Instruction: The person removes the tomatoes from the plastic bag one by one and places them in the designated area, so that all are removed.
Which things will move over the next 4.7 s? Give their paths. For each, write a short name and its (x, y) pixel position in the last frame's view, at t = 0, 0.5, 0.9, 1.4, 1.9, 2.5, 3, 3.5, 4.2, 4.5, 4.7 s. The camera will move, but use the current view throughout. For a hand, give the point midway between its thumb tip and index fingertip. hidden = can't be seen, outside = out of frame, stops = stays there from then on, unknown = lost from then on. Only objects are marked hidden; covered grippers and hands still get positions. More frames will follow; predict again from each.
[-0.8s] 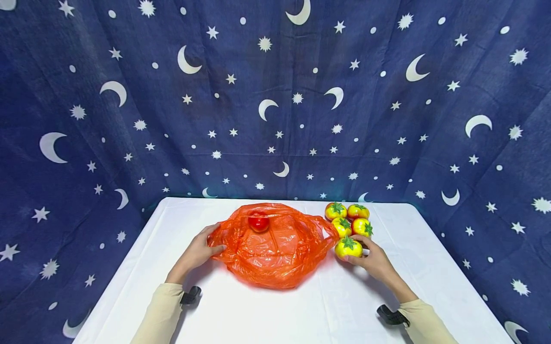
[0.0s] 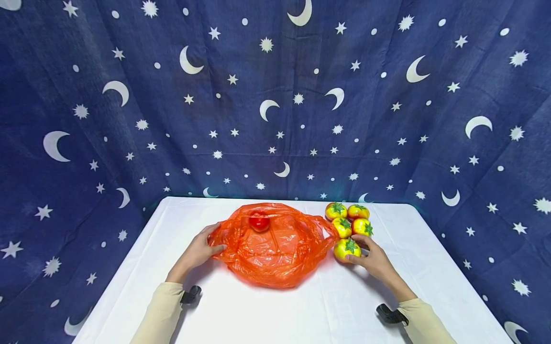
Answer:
right hand: (351, 248) (358, 241) (354, 236) (333, 233) (316, 230) (295, 233) (283, 233) (273, 229) (263, 226) (260, 223) (259, 222)

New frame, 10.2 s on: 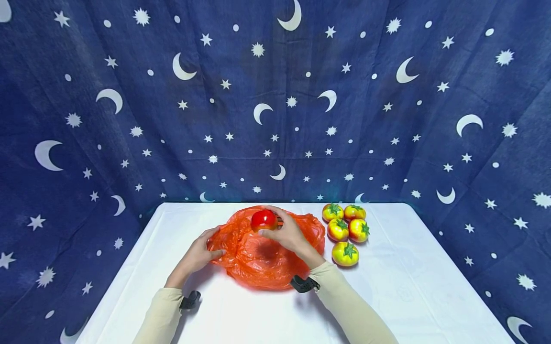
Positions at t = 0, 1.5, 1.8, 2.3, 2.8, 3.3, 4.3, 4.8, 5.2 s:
red and yellow tomato: (264, 222) (287, 219) (292, 219) (302, 216) (318, 213) (333, 214) (359, 227) (368, 236) (371, 244)
right hand: (263, 220) (288, 218) (293, 217) (303, 213) (319, 209) (333, 210) (360, 223) (367, 233) (370, 240)

